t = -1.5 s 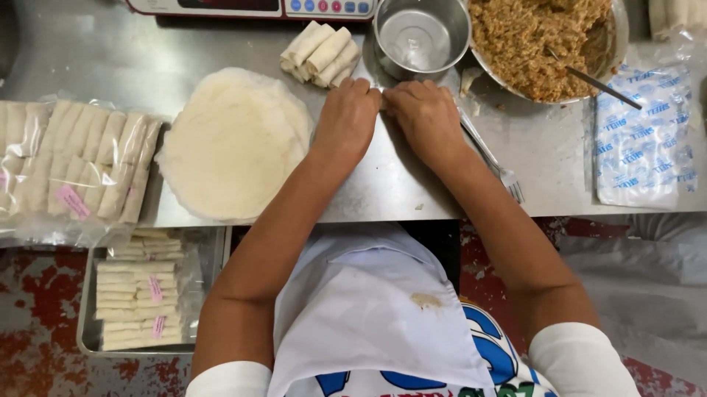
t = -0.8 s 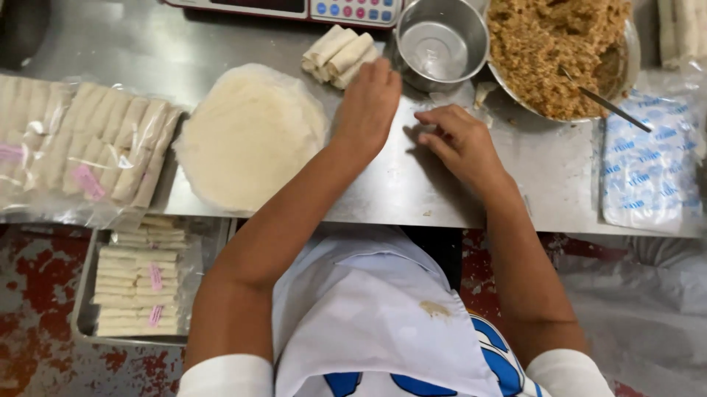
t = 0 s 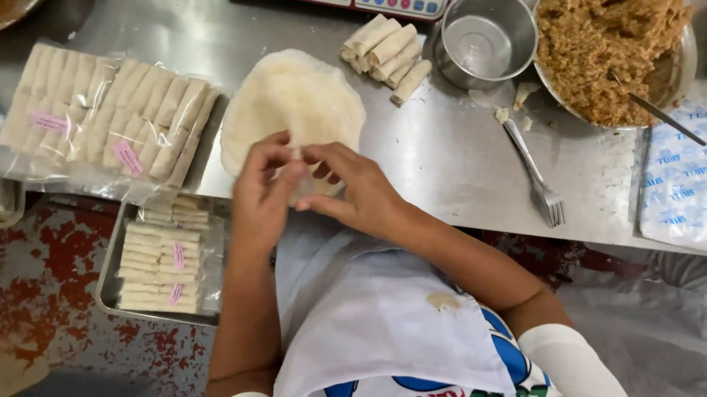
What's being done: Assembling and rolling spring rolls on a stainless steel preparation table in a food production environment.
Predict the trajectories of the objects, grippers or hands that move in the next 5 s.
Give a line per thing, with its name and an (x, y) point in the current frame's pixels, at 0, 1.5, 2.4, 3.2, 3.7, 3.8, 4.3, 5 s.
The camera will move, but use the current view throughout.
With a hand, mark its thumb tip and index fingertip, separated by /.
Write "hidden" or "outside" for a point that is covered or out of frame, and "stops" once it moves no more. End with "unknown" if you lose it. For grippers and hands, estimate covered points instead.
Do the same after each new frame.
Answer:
layered spring roll wrappers: (296, 149) (400, 157) (446, 157) (423, 157) (422, 160) (419, 159) (457, 139) (459, 146)
thin spring roll wrapper: hidden hidden hidden hidden hidden hidden (391, 146) (298, 123)
left hand: (290, 161)/(288, 154) (381, 178)/(391, 123) (379, 185)/(345, 145) (389, 183)/(378, 164) (383, 172)/(398, 124) (392, 175)/(423, 130) (360, 181)/(364, 113) (372, 173)/(337, 124)
right hand: (303, 198)/(304, 154) (408, 127)/(408, 129) (432, 169)/(441, 153) (425, 165)/(428, 158) (442, 166)/(443, 140) (436, 155)/(444, 127) (489, 114)/(491, 118) (471, 133)/(464, 120)

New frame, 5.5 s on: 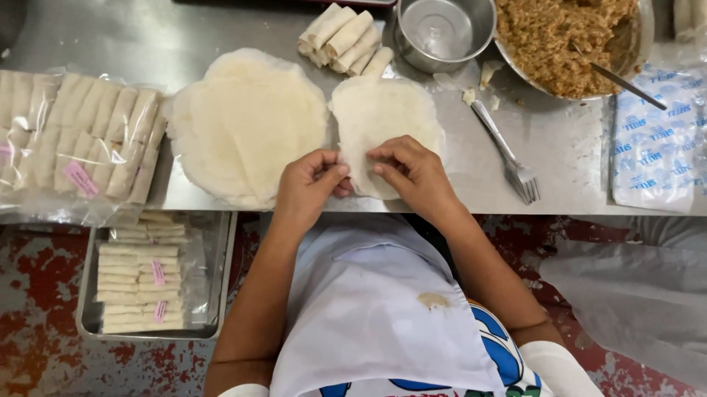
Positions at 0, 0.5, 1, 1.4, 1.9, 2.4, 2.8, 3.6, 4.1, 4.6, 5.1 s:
layered spring roll wrappers: (384, 132) (395, 129) (383, 132) (393, 137) (392, 135) (423, 126) (499, 78) (273, 112) stops
single spring roll wrapper: hidden hidden hidden hidden hidden (337, 145) (267, 132) (372, 196) (408, 156) stops
left hand: (345, 170)/(347, 162) (355, 164)/(346, 156) (359, 151)/(359, 145) (351, 143)/(354, 128) (378, 167)/(382, 112) (315, 178)/(298, 113) (236, 177)/(212, 122) (322, 182)/(306, 173) (369, 178)/(371, 175) (411, 218)/(422, 192) (405, 216)/(415, 200)
right hand: (371, 168)/(371, 154) (407, 156)/(405, 150) (382, 148)/(384, 130) (396, 128)/(397, 125) (393, 120)/(398, 112) (455, 88)/(457, 93) (530, 48)/(533, 74) (409, 149)/(404, 143) (454, 189)/(444, 184) (411, 58)/(422, 49) (386, 156)/(393, 112)

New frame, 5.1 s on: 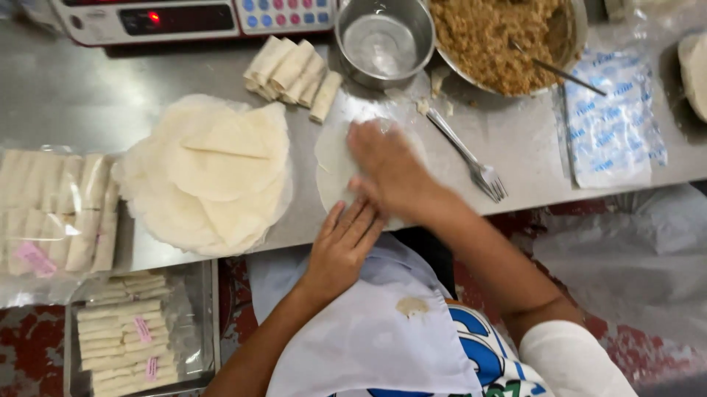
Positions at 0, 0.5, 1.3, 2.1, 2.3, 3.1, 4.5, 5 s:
metal serving fork: (563, 74) (558, 48) (563, 28) outside (605, 10) (598, 49) (430, 182) (431, 181)
left hand: (378, 234)/(385, 216) (375, 218)/(381, 216) (363, 214)/(374, 208) (353, 212)/(369, 202) (349, 212)/(368, 197) (349, 218)/(367, 200) (390, 219)/(400, 197) (380, 221)/(373, 185)
right hand: (350, 176)/(350, 131) (520, 79)/(524, 78) (559, 33)/(560, 27) (630, 3)/outside (612, 19)/(618, 15) (622, 43)/(613, 39) (459, 177)/(441, 179) (458, 179)/(446, 179)

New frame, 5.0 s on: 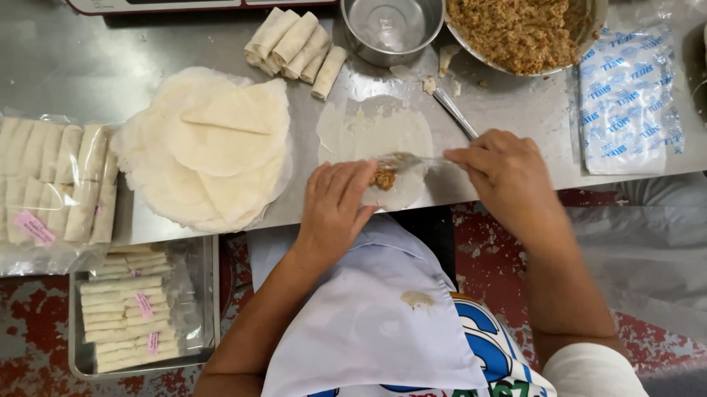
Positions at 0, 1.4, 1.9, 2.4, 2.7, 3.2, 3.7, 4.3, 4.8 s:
single spring roll wrapper: (376, 150) (372, 142) (374, 141) (375, 136) (359, 139) (372, 126) stops
metal serving fork: (433, 161) (591, 65) stops
left hand: (380, 202)/(374, 163) (377, 173)/(385, 137) (344, 147)/(345, 141) (378, 157)/(383, 144) (327, 165)/(322, 153) (378, 147)/(383, 138) (370, 146)/(375, 140) (362, 132)/(369, 134) (361, 122)/(363, 123)
right hand: (461, 160)/(449, 160) (389, 169)/(391, 155) (405, 147)/(403, 145) (404, 144)/(408, 137) (383, 154)/(380, 154) (380, 155)/(379, 152) (378, 146)/(379, 137) (377, 134)/(376, 125) (382, 127)/(380, 119)

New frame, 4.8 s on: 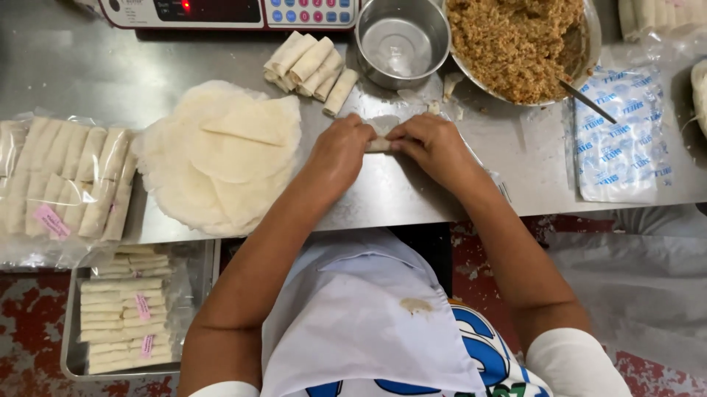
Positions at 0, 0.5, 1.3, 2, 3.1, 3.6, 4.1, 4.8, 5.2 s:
layered spring roll wrappers: (244, 139) (244, 139) (244, 139) (244, 139) (299, 122) (356, 157) (368, 159) (397, 158) (376, 163)
single spring roll wrapper: (379, 142) (382, 128) (383, 119) (382, 122) (342, 94) stops
left hand: (369, 141)/(371, 141) (368, 132)/(374, 125) (370, 113)/(370, 120) (378, 133)/(379, 110) (289, 96)/(292, 98) (369, 122)/(361, 105) (364, 150)/(359, 128) (397, 155)/(389, 121) (347, 155)/(366, 123)
right hand: (389, 146)/(388, 139) (389, 139)/(390, 123) (390, 121)/(390, 115) (378, 145)/(385, 86) (346, 159)/(355, 100) (378, 140)/(376, 133) (390, 146)/(390, 145) (402, 148)/(412, 128) (391, 146)/(398, 119)

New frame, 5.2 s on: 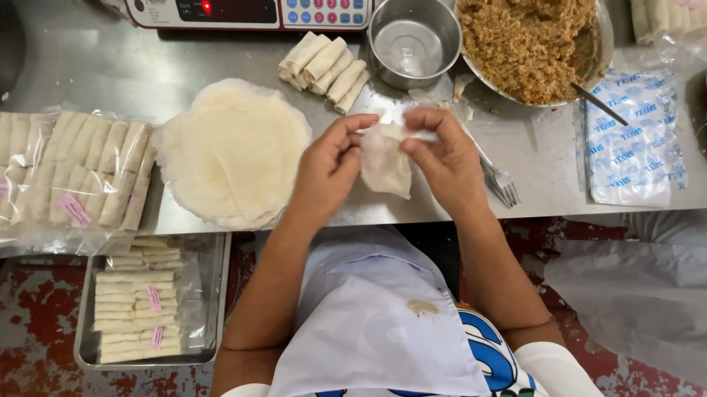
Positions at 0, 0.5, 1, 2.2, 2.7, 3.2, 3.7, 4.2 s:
layered spring roll wrappers: (386, 158) (351, 163) (353, 175) (380, 159) (383, 157) (384, 157) (380, 164) (375, 168)
left hand: (358, 149)/(377, 118) (291, 105)/(294, 86) (352, 223)/(349, 220) (350, 179)/(350, 169) (358, 179)/(354, 159) (350, 177)/(342, 155) (346, 181)/(350, 181) (337, 163)/(343, 155)
right hand: (401, 141)/(408, 115) (395, 152)/(400, 133) (363, 228)/(363, 198) (360, 180)/(359, 181) (366, 174)/(365, 179) (368, 178)/(371, 180) (379, 159)/(378, 141) (391, 162)/(387, 152)

